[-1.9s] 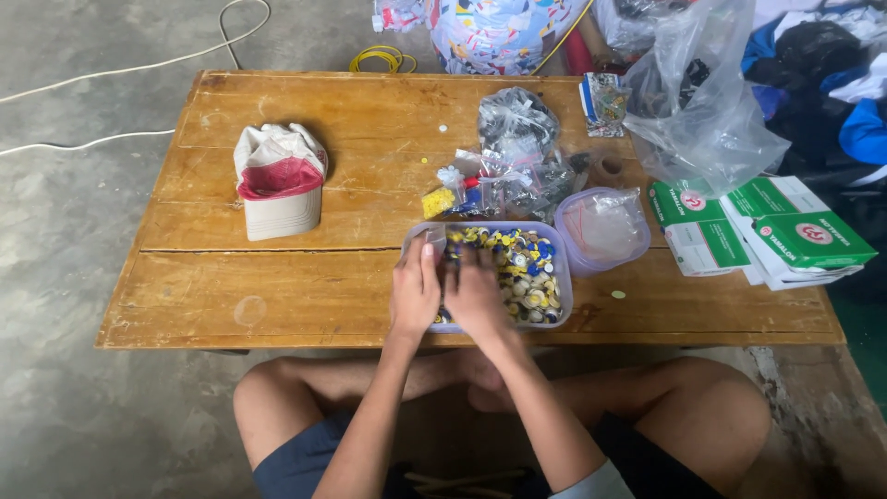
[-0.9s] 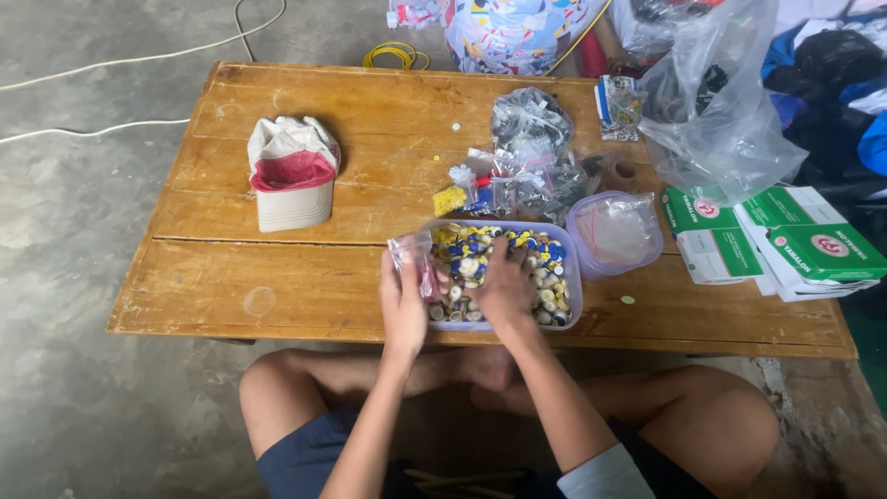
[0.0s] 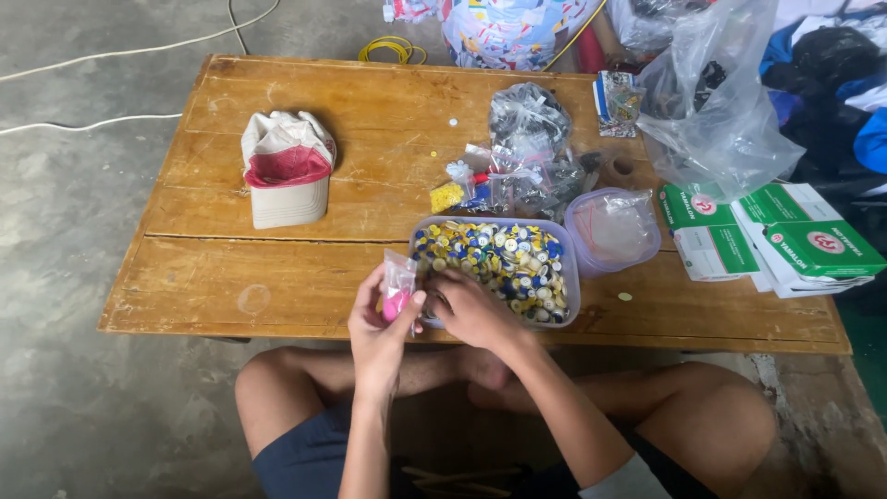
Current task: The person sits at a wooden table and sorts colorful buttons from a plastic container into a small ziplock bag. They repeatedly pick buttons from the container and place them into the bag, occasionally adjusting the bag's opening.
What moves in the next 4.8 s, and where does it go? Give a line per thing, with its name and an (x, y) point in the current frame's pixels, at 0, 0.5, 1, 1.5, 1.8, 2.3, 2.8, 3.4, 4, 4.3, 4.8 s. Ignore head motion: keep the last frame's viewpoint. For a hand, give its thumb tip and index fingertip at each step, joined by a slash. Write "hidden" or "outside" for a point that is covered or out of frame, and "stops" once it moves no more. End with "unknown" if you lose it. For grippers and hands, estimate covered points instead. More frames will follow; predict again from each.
small ziplock bag of pink buttons: (398, 288) (405, 316) (402, 283) (405, 301) (419, 280) (422, 265) (418, 268) (420, 257) (433, 226) (438, 195) (426, 207)
left hand: (421, 295)/(392, 265) (405, 312)/(418, 303) (390, 271)/(414, 260) (396, 295)/(422, 291) (411, 276)/(431, 265) (429, 253)/(438, 253) (419, 246)/(440, 254) (410, 231)/(434, 233) (414, 196)/(448, 221) (426, 153)/(454, 186) (409, 173)/(446, 207)
right hand: (427, 297)/(420, 288) (419, 312)/(429, 289) (423, 315)/(428, 305) (428, 309)/(430, 309) (424, 310)/(425, 316) (414, 302)/(416, 311) (414, 305)/(421, 312) (447, 275)/(451, 275) (456, 270)/(462, 276) (454, 260)/(452, 268) (462, 255)/(459, 248)

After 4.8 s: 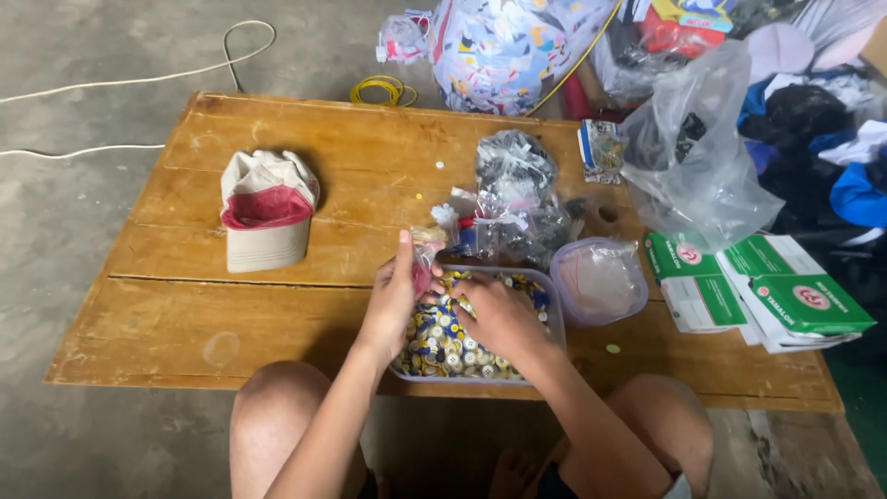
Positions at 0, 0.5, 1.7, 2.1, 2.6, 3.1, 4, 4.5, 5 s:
small ziplock bag of pink buttons: (423, 263) (409, 264) (399, 260) (397, 261) (405, 266) (405, 267) (418, 267) (406, 267) (414, 268)
left hand: (406, 229)/(444, 262) (409, 234)/(431, 246) (382, 230)/(418, 253) (379, 228)/(418, 251) (389, 235)/(425, 259) (388, 234)/(425, 259) (413, 239)/(435, 248) (384, 234)/(429, 250) (397, 237)/(433, 250)
right hand: (459, 311)/(456, 301) (475, 301)/(469, 288) (424, 320)/(417, 297) (450, 333)/(442, 326) (471, 299)/(465, 281) (455, 319)/(439, 314) (473, 306)/(458, 294) (462, 309)/(447, 306) (465, 302)/(478, 295)

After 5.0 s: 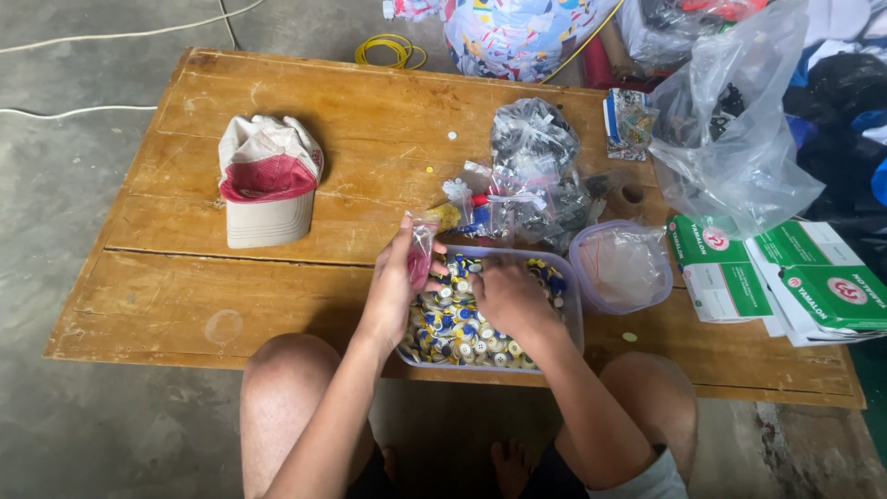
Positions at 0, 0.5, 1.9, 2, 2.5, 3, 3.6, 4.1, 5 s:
left hand: (405, 218)/(441, 232) (412, 219)/(448, 242) (403, 217)/(444, 233) (398, 216)/(439, 233) (397, 218)/(437, 241) (411, 217)/(447, 240) (399, 219)/(438, 247) (409, 222)/(442, 243) (426, 232)/(443, 243)
right hand: (472, 286)/(485, 278) (445, 295)/(440, 288) (445, 295)/(450, 286) (445, 303)/(442, 285) (499, 283)/(497, 275) (471, 282)/(470, 283) (515, 314)/(541, 313) (472, 281)/(477, 275) (487, 293)/(479, 290)

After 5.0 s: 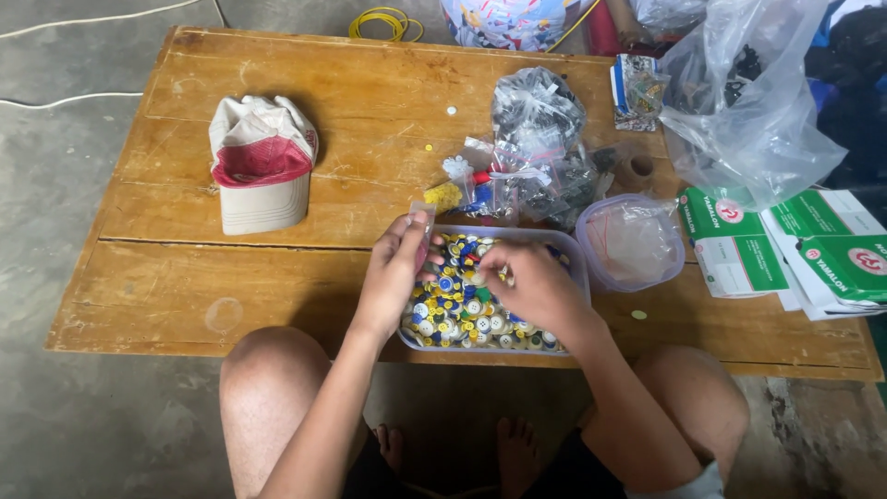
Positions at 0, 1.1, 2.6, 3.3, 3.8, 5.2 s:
small ziplock bag of pink buttons: (420, 234) (416, 228) (418, 230) (427, 233) (424, 233) (403, 230)
left hand: (421, 212)/(440, 224) (444, 222)/(442, 230) (436, 222)/(430, 216) (443, 227)/(436, 220) (443, 228)/(434, 222) (408, 217)/(413, 213)
right hand: (487, 274)/(478, 272) (518, 276)/(512, 283) (475, 301)/(463, 297) (441, 340)/(467, 305) (433, 343)/(457, 303) (441, 302)/(439, 258)

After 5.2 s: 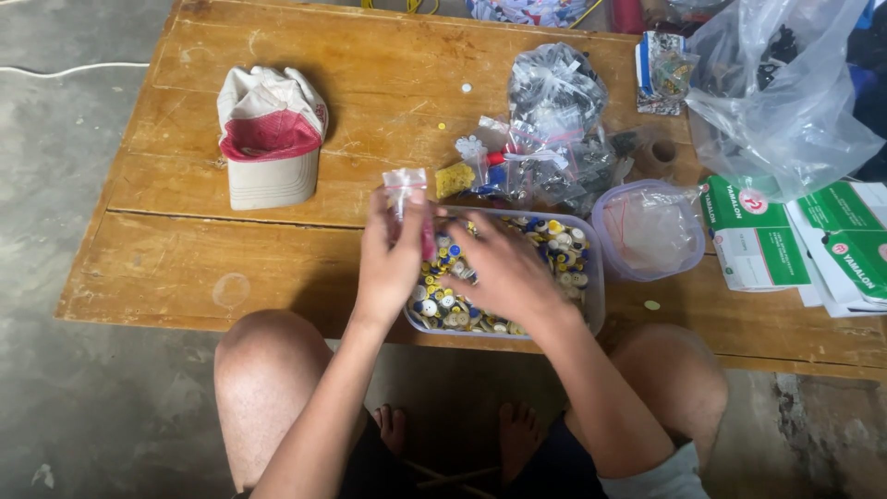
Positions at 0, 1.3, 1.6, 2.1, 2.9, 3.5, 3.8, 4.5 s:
small ziplock bag of pink buttons: (410, 207) (393, 206) (384, 208) (380, 204) (408, 209) (406, 209) (401, 213) (443, 238)
left hand: (416, 192)/(421, 189) (392, 189)/(393, 182) (381, 189)/(384, 181) (399, 189)/(374, 175) (407, 185)/(437, 201) (405, 195)/(426, 199) (406, 191)/(428, 197) (468, 225)/(477, 246)
right hand: (449, 282)/(447, 237) (426, 326)/(426, 242) (425, 318)/(423, 242) (422, 318)/(425, 256) (459, 287)/(445, 265) (499, 271)/(478, 246) (504, 259)/(483, 239) (543, 283)/(560, 299)

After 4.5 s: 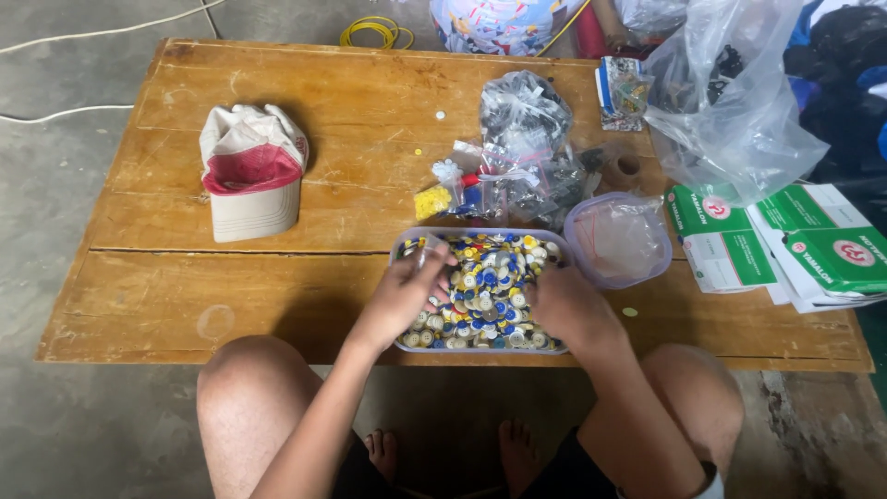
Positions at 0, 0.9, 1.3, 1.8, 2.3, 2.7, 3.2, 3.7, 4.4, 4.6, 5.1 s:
small ziplock bag of pink buttons: (420, 258) (433, 267) (442, 273) (461, 187) (436, 207) stops
empty small clear ziplock bag: hidden hidden hidden hidden hidden hidden hidden hidden (516, 245) (493, 259) (461, 249)
left hand: (442, 244)/(455, 265) (429, 229)/(452, 277) (452, 247)/(465, 243) (445, 256)/(449, 270) (471, 293)/(466, 298) (475, 322)/(459, 257) (470, 296)/(471, 269) (489, 289)/(482, 252) (494, 293)/(496, 278) (459, 256)/(479, 233) (459, 243)/(442, 242)
right hand: (521, 298)/(539, 312) (481, 263)/(466, 248) (459, 256)/(457, 249) (479, 184)/(478, 174) (451, 208)/(454, 209) (496, 209)/(503, 213) (586, 235)/(592, 247) (596, 245)/(599, 242) (520, 248)/(508, 232) (506, 256)/(490, 240) (483, 250)/(480, 240)

